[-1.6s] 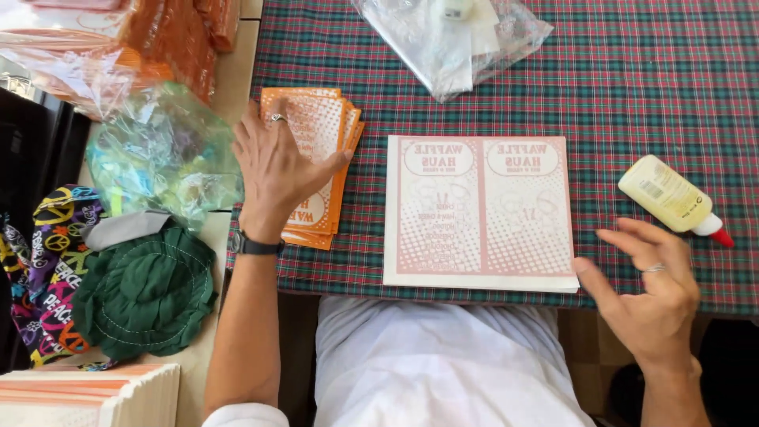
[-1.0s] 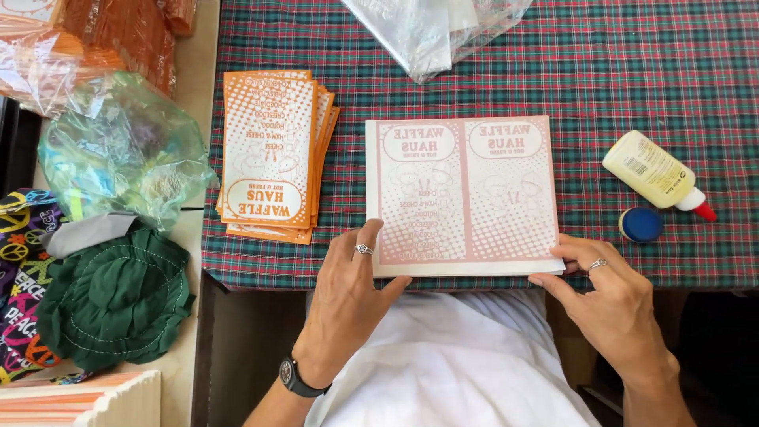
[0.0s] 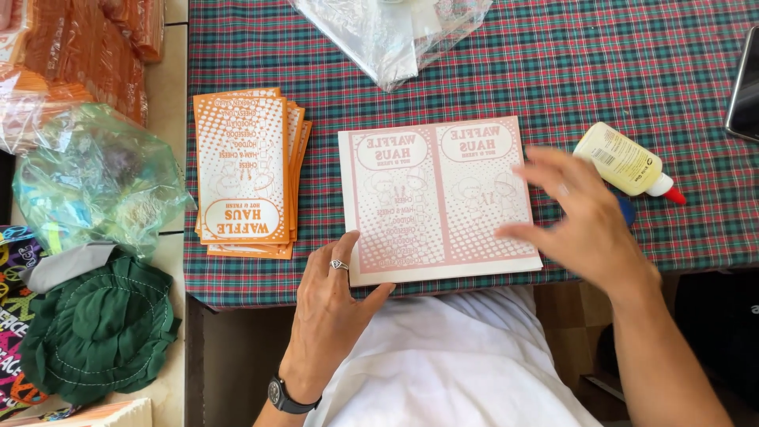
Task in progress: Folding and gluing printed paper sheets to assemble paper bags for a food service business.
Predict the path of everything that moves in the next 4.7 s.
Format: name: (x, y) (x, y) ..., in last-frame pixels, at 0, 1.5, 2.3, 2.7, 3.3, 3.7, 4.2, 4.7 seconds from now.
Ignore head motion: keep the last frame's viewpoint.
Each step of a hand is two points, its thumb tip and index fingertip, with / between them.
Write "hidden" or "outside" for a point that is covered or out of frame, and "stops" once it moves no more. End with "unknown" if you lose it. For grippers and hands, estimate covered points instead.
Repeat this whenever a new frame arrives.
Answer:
left hand: (386, 283)/(355, 233) (384, 283)/(351, 257) (383, 281)/(349, 275) (375, 284)/(354, 262) (378, 284)/(355, 260) (372, 273)/(355, 258) (373, 276)/(356, 260) (363, 267)/(352, 275)
right hand: (500, 234)/(514, 168) (525, 282)/(535, 255) (450, 270)/(457, 257) (451, 276)/(454, 257) (454, 266)/(454, 254) (457, 263)/(452, 251) (454, 261)/(455, 265) (447, 268)/(449, 261)

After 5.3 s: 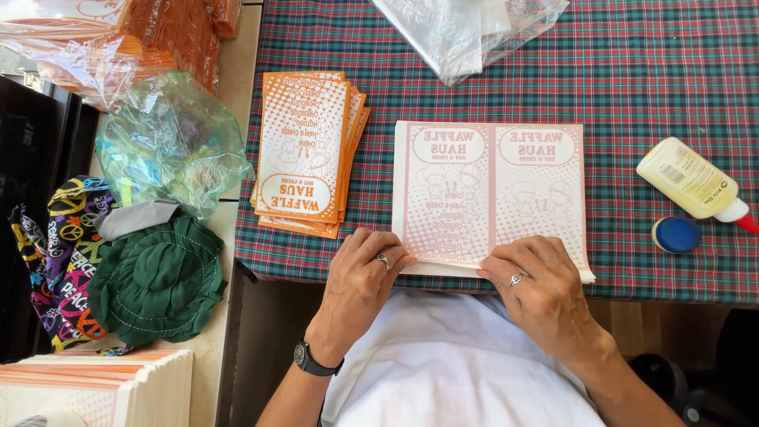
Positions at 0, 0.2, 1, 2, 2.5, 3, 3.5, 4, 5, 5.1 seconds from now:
left hand: (410, 254)/(403, 254) (415, 271)/(401, 254) (404, 253)/(396, 256) (409, 247)/(396, 260) (407, 246)/(399, 256) (433, 262)/(433, 260) (457, 296)/(464, 255) (473, 317)/(483, 256) (482, 331)/(504, 253) (481, 331)/(504, 252)
right hand: (478, 267)/(487, 269) (478, 266)/(486, 269) (481, 260)/(485, 266) (487, 258)/(485, 256) (488, 256)/(486, 255) (485, 258)/(487, 256) (500, 262)/(517, 256) (509, 257)/(521, 255) (533, 262)/(546, 256) (543, 264)/(555, 259)

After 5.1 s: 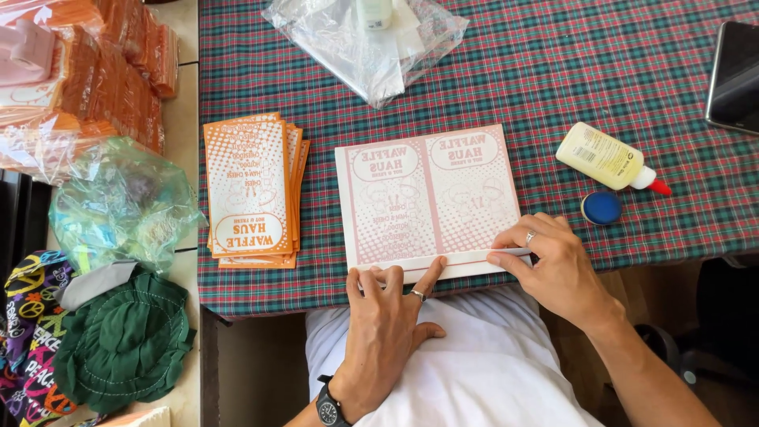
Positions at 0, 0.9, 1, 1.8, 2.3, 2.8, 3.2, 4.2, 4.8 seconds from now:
pink Waffle Haus printed paper sheet: (428, 198) (428, 202) (428, 202) (424, 203) (423, 203) (418, 204) (417, 202) (411, 203) (408, 202)
small round blue cap: (600, 208) (600, 209) (599, 208) (510, 259) (459, 264) (431, 264) (407, 261) hidden hidden
left hand: (446, 333)/(447, 254) (440, 331)/(445, 255) (439, 332)/(443, 256) (437, 328)/(439, 256) (436, 331)/(437, 255) (427, 326)/(399, 258) (432, 337)/(396, 253) (387, 284)/(380, 264) (346, 278)/(333, 264)
right hand: (487, 258)/(496, 252) (571, 228)/(588, 214) (574, 226)/(600, 210) (492, 274)/(492, 249) (459, 274)/(453, 254) (423, 279)/(414, 256) (408, 281)/(411, 234) (423, 279)/(415, 269) (422, 277)/(416, 272)

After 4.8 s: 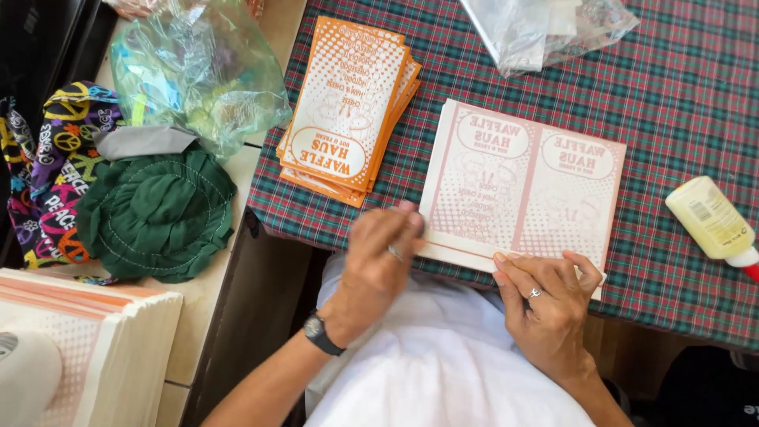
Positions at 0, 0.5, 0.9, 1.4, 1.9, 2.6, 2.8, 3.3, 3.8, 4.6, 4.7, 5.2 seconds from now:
left hand: (424, 242)/(421, 223) (408, 227)/(412, 206) (419, 241)/(433, 236) (443, 244)/(417, 260) (450, 241)/(463, 232) (503, 261)/(490, 290) (508, 266)/(492, 296) (570, 282)/(546, 274) (561, 265)/(545, 265) (563, 266)/(547, 265) (563, 266)/(551, 262) (563, 265)/(557, 255)
right hand: (498, 270)/(495, 262) (500, 268)/(498, 264) (498, 271)/(499, 261) (466, 264)/(475, 255) (531, 278)/(532, 272) (590, 278)/(596, 274) (590, 283)/(600, 281) (573, 281)/(581, 282) (588, 271)/(585, 273) (580, 276)/(583, 285) (580, 277)/(582, 285) (573, 279)/(585, 283)

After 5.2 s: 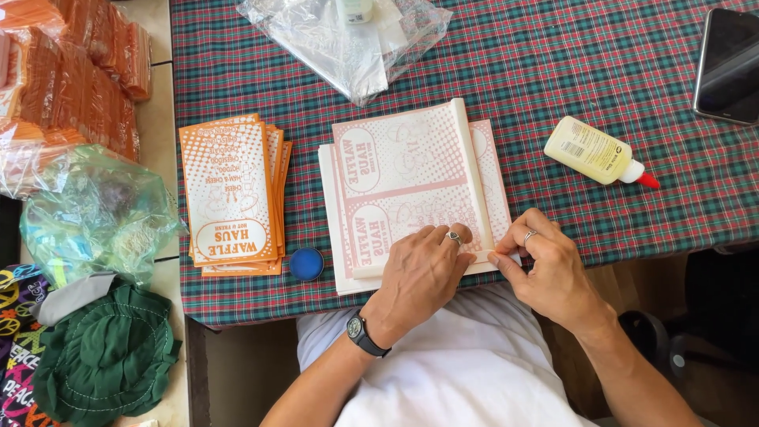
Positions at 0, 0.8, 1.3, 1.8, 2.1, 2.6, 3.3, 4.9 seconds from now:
pink Waffle Haus printed paper sheet: (410, 190) (406, 192) (404, 196) (403, 198) (404, 196) (399, 198) (408, 197) (406, 205)
left hand: (468, 251)/(463, 243) (428, 265)/(410, 261) (393, 266)/(372, 278) (369, 268)/(353, 286) (371, 268)/(354, 283) (375, 289)/(380, 283) (314, 268)/(296, 244) (380, 301)/(381, 280)
right hand: (492, 256)/(500, 257) (492, 280)/(476, 271) (453, 291)/(439, 272) (452, 291)/(438, 274) (453, 289)/(439, 272) (449, 292)/(438, 270) (450, 293)/(433, 273) (474, 285)/(468, 246)

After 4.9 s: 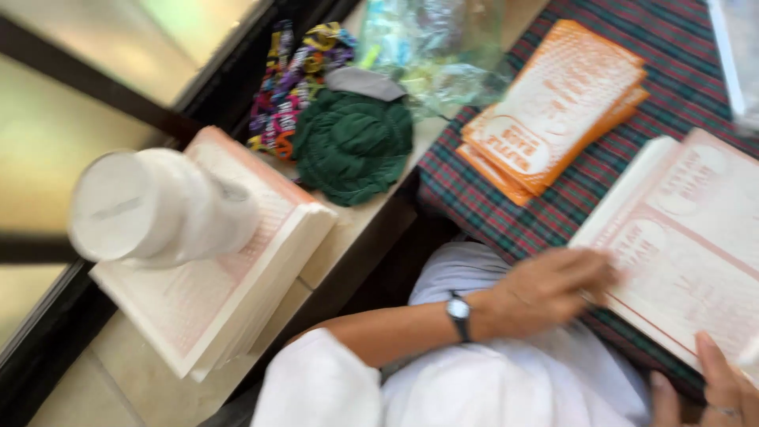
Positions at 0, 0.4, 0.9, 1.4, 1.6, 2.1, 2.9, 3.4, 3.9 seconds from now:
pink Waffle Haus printed paper sheet: (700, 255) (714, 255) (723, 253) (719, 252) (716, 249) (720, 250) (750, 257) (747, 261) (726, 259)
small round blue cap: hidden hidden hidden hidden (602, 222) (648, 269) outside outside outside
left hand: (602, 308)/(609, 291) (663, 350)/(680, 329) (677, 344)/(679, 331) (568, 229)/(605, 214) (576, 228)/(611, 217) (604, 285)/(620, 276) (657, 345)/(671, 326) (652, 340)/(664, 326) (700, 373)/(716, 370)
right hand: (663, 372)/(702, 340) (721, 416)/(735, 358) (727, 416)/(736, 352) (728, 411)/(724, 356) (726, 409)/(724, 355) (729, 408)/(722, 355) (682, 344)/(701, 356) (736, 395)/outside outside

